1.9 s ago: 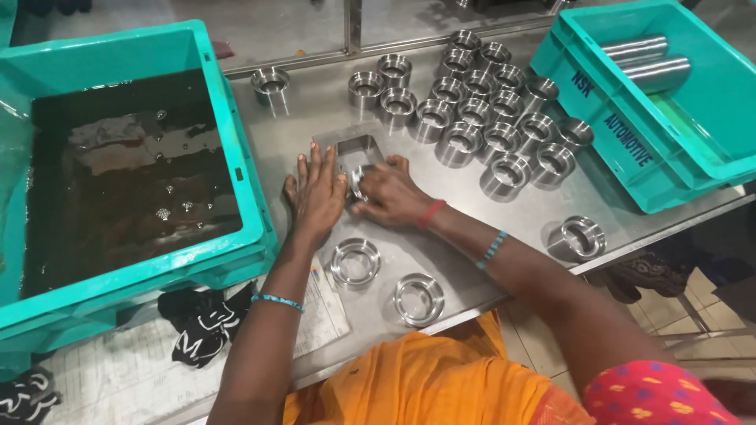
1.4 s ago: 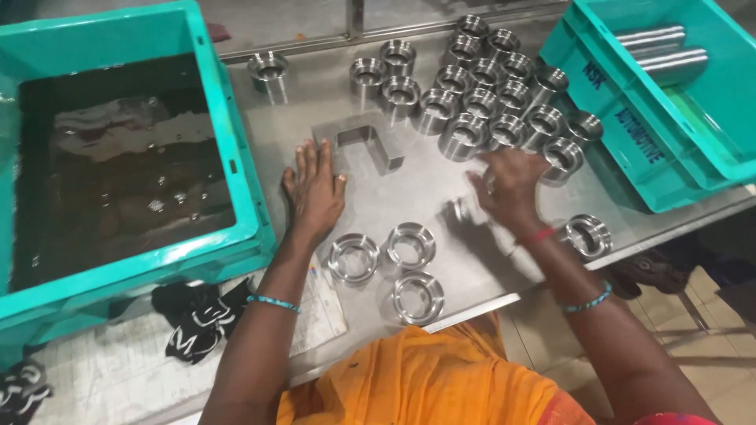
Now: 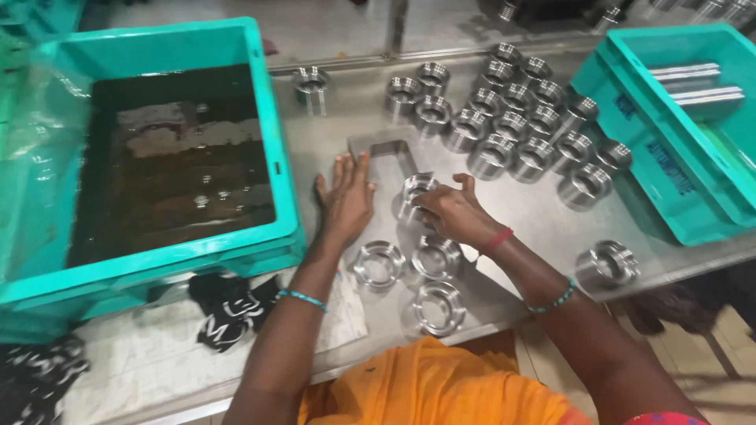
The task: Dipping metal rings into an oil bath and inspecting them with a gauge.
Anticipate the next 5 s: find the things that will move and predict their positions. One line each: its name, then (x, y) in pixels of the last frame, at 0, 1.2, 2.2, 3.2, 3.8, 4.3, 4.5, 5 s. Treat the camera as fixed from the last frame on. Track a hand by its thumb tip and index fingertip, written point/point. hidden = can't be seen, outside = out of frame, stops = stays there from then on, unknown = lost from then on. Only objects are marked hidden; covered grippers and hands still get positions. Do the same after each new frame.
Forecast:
shiny steel ring: (419, 198) (487, 274) stops
shiny steel ring: (491, 156) (401, 200) (390, 225) (384, 246) stops
shiny steel ring: (469, 128) (469, 128) (469, 128) (455, 192) (385, 164) (431, 205) (447, 218) (441, 222)
shiny steel ring: (532, 158) (532, 158) (532, 158) (532, 158) (532, 158) (532, 158) (532, 158) (500, 165)
shiny steel ring: (509, 128) (509, 128) (509, 128) (509, 128) (509, 128) (509, 128) (509, 128) (486, 136)
shiny steel ring: (542, 120) (542, 120) (542, 120) (542, 120) (542, 120) (542, 120) (542, 120) (527, 126)
right hand: (427, 218)/(419, 203) (414, 222)/(405, 209) (386, 266)/(392, 238) (464, 204)/(466, 195) (396, 183)/(397, 185) (438, 225)/(435, 218) (467, 219)/(453, 219) (493, 159)/(510, 124)

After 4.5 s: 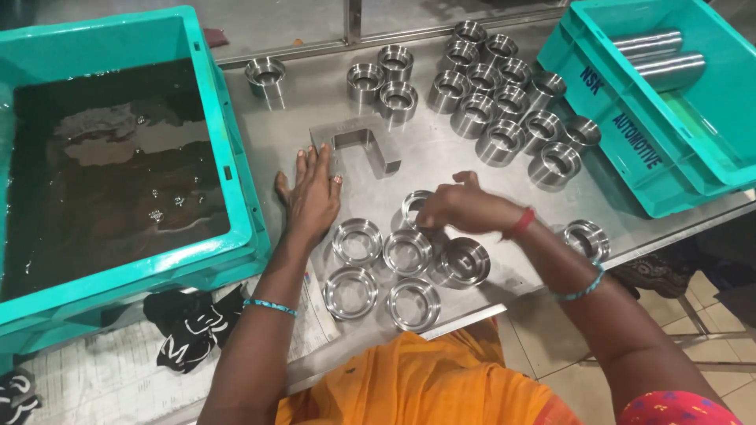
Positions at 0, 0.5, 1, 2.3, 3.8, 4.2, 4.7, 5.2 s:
shiny steel ring: (408, 251) (408, 251) (408, 251) (408, 251) (408, 251) (412, 240) (167, 79) (125, 116)
shiny steel ring: (357, 242) (357, 242) (357, 242) (357, 242) (356, 246) (357, 226) (41, 69) (46, 133)
shiny steel ring: (419, 210) (414, 214) (414, 214) (414, 214) (414, 214) (385, 197) outside (54, 78)
shiny steel ring: (501, 142) (468, 151) (441, 159) (354, 162) (440, 220) stops
shiny steel ring: (540, 129) (534, 131) (478, 149) stops
shiny steel ring: (472, 113) (455, 122) (406, 137) stops
shiny steel ring: (510, 103) (495, 109) (438, 122) stops
left hand: (337, 179)/(321, 145) (336, 181)/(321, 149) (335, 183)/(320, 151) (335, 183)/(321, 149) (338, 180)/(323, 148) (312, 258)/(302, 205) (303, 299)/(305, 264) (304, 300)/(305, 273)
right hand: (439, 210)/(425, 211) (463, 145)/(478, 107) (418, 176)/(441, 142) (355, 202)/(357, 174) (396, 263)/(366, 254) (392, 234)/(366, 224) (110, 65)/(85, 75) (74, 119)/(61, 125)

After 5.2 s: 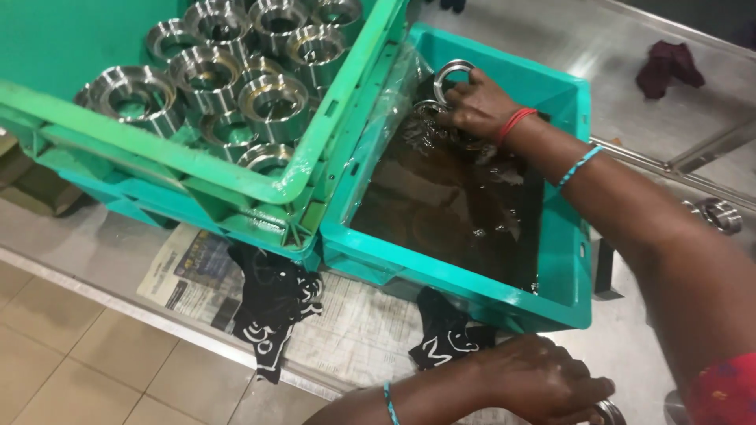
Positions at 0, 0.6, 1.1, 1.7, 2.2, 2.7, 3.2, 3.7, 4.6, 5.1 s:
shiny steel ring: outside outside outside outside outside (734, 379) (520, 144) hidden hidden hidden
shiny steel ring: outside outside outside (691, 415) outside (734, 307) (532, 86) hidden hidden hidden
shiny steel ring: outside outside outside outside outside (683, 305) (482, 117) hidden hidden hidden
left hand: (590, 415)/(600, 389) (590, 405)/(594, 380) (587, 401)/(601, 381) (575, 402)/(587, 382) (569, 402)/(572, 380) (580, 412)/(574, 389) (580, 405)/(562, 381) (578, 402)/(563, 383) (578, 400)/(588, 378) (617, 407)/(634, 388)
right hand: (455, 120)/(441, 118) (463, 103)/(432, 99) (647, 213)/(643, 182) outside outside (722, 357)/(698, 326) (519, 120)/(497, 125) (508, 133)/(479, 128) (639, 239)/(637, 201) outside

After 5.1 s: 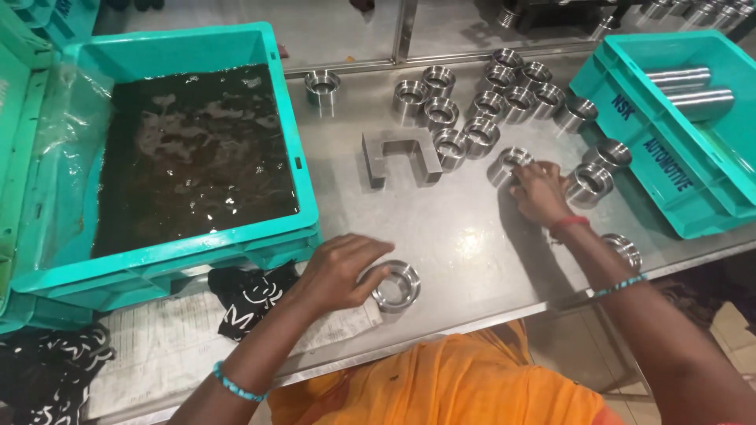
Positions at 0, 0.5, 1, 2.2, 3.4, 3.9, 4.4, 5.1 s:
shiny steel ring: (510, 166) (411, 196) (400, 165) (434, 276) (467, 288) stops
small black cloth with white print: (250, 297) (250, 297) (250, 297) (250, 297) (382, 225) (528, 261) (524, 221) (193, 322)
left hand: (383, 265)/(387, 244) (377, 181)/(362, 153) (379, 185)/(368, 156) (341, 311)/(334, 270) (373, 273)/(358, 228) (380, 275)/(374, 232) (399, 288)/(400, 246) (225, 340)/(226, 308)
right hand: (512, 193)/(510, 174) (420, 220)/(415, 211) (409, 187)/(404, 182) (437, 290)/(436, 284) (402, 247)/(376, 228) (543, 278)/(527, 264) (538, 230)/(528, 219) (581, 211)/(592, 185)

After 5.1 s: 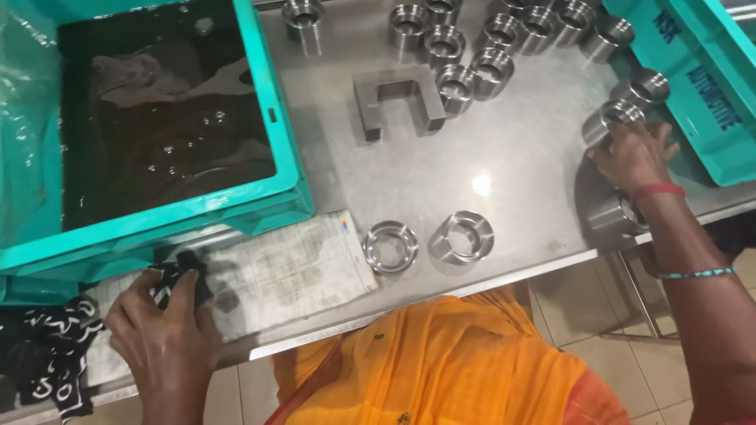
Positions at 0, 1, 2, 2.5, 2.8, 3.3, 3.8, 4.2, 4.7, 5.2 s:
shiny steel ring: (613, 124) (397, 115) (406, 142) (399, 206) stops
shiny steel ring: (454, 87) (454, 87) (454, 87) (454, 90) (466, 147) (405, 132) (412, 152) (459, 204) (444, 214) (444, 214)
shiny steel ring: (490, 72) (490, 72) (490, 72) (490, 72) (490, 72) (490, 72) (490, 72) (490, 72) (490, 113) (436, 153)
small black cloth with white print: (177, 283) (182, 306) stops
left hand: (196, 306)/(193, 274) (363, 146)/(367, 112) (382, 140)/(376, 106) (379, 140)/(376, 104) (371, 143)/(376, 104) (371, 145)/(375, 105) (368, 140)/(370, 102) (376, 143)/(383, 103) stops
right hand: (593, 152)/(608, 122) (407, 139)/(404, 137) (394, 169)/(403, 155) (461, 115)/(455, 88) (471, 167)/(469, 152) (415, 159)/(413, 151) (419, 171)/(419, 163) (463, 196)/(458, 192) (487, 128)/(485, 107) (450, 176)/(440, 163)

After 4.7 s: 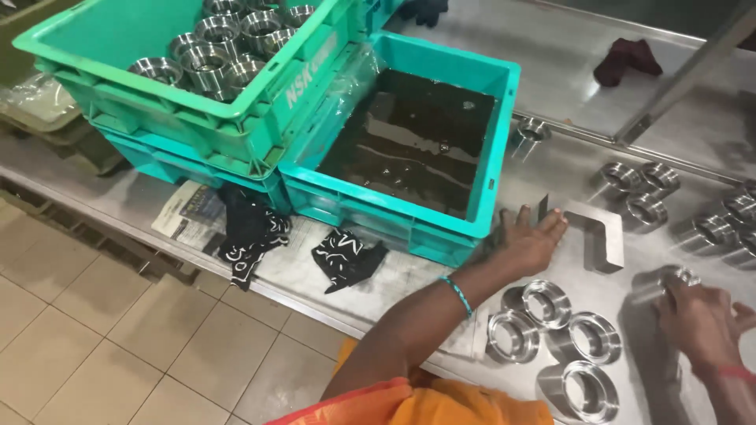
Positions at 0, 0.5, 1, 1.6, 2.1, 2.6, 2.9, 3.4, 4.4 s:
shiny steel ring: (665, 287) (597, 285) (582, 242) (651, 342) (629, 392) (629, 392) (629, 392) (629, 392) hidden
shiny steel ring: outside outside outside outside outside (707, 345) (594, 280) (566, 213) hidden
left hand: (547, 244)/(561, 217) (548, 246)/(565, 219) (542, 243)/(567, 218) (545, 248)/(573, 223) (557, 251)/(572, 221) (554, 248)/(566, 214) (543, 225)/(547, 198) (569, 220)/(549, 191) (490, 335)/(517, 310)
right hand: (657, 297)/(664, 278) (600, 312)/(596, 296) (580, 268)/(577, 251) (642, 361)/(645, 350) outside (694, 364)/(698, 359) (594, 310)/(592, 300) (563, 242)/(560, 235) (567, 277)/(567, 267)

